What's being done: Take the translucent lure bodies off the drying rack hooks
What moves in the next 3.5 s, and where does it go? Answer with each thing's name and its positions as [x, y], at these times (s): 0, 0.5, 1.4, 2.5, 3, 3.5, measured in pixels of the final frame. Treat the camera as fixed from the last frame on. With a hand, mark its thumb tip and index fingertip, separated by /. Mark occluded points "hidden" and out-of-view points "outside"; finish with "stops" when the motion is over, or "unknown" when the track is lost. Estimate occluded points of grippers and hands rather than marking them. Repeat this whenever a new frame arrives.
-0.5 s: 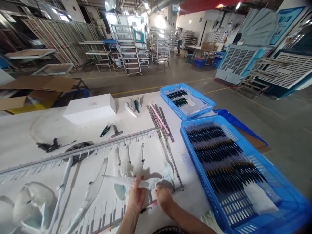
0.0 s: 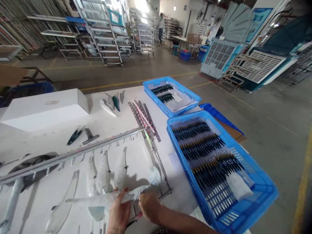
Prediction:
translucent lure body: [110, 199] [130, 176] [108, 212] [109, 207] [111, 199] [114, 192]
left hand: [125, 190]/[119, 188] [136, 169]/[133, 169] [122, 199]/[116, 197] [122, 195]/[116, 193] [122, 190]/[119, 189] [125, 184]/[123, 185]

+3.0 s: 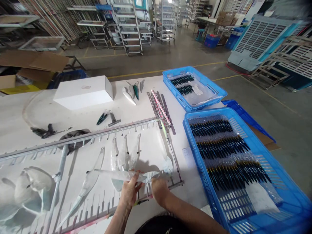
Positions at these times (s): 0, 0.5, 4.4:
translucent lure body: [129, 176] [131, 171] [147, 155]
left hand: [139, 171]/[136, 170] [142, 167]/[139, 167] [151, 153]/[151, 156]
right hand: [155, 186]/[153, 186] [154, 184]/[154, 185] [161, 174]/[155, 176]

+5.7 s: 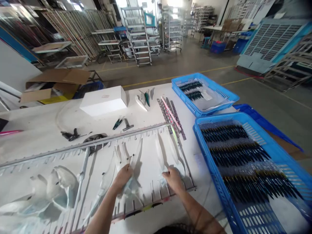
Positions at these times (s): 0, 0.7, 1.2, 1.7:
translucent lure body: [134, 169] [109, 166] [113, 172] [131, 179]
left hand: [133, 169]/[132, 166] [117, 171]/[117, 164] [127, 172]/[123, 167] [139, 179]/[136, 175]
right hand: [165, 174]/[165, 176] [151, 196]/[151, 196] [152, 195]/[151, 194] [151, 194]/[151, 193]

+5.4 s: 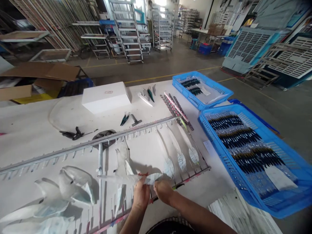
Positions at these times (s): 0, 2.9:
translucent lure body: [134, 178] [150, 164]
translucent lure body: [126, 156] [135, 169]
right hand: [156, 188]/[156, 188] [142, 192]/[142, 196]

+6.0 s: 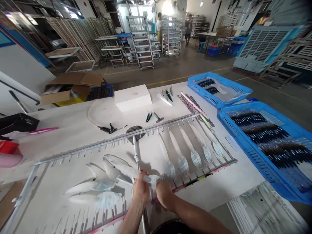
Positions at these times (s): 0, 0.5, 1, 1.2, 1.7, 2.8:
translucent lure body: [138, 175] [147, 164] [151, 163] [151, 162] [154, 167] [152, 166]
left hand: [146, 171]/[143, 171] [153, 161]/[151, 163] [156, 156]/[154, 162] [154, 156]/[154, 158] [125, 184]/[124, 176] unknown

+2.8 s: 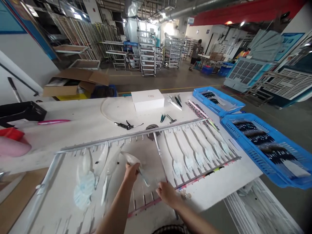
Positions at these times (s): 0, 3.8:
translucent lure body: [112, 166] [125, 180]
right hand: [160, 190]/[159, 191] [145, 197]/[144, 197]

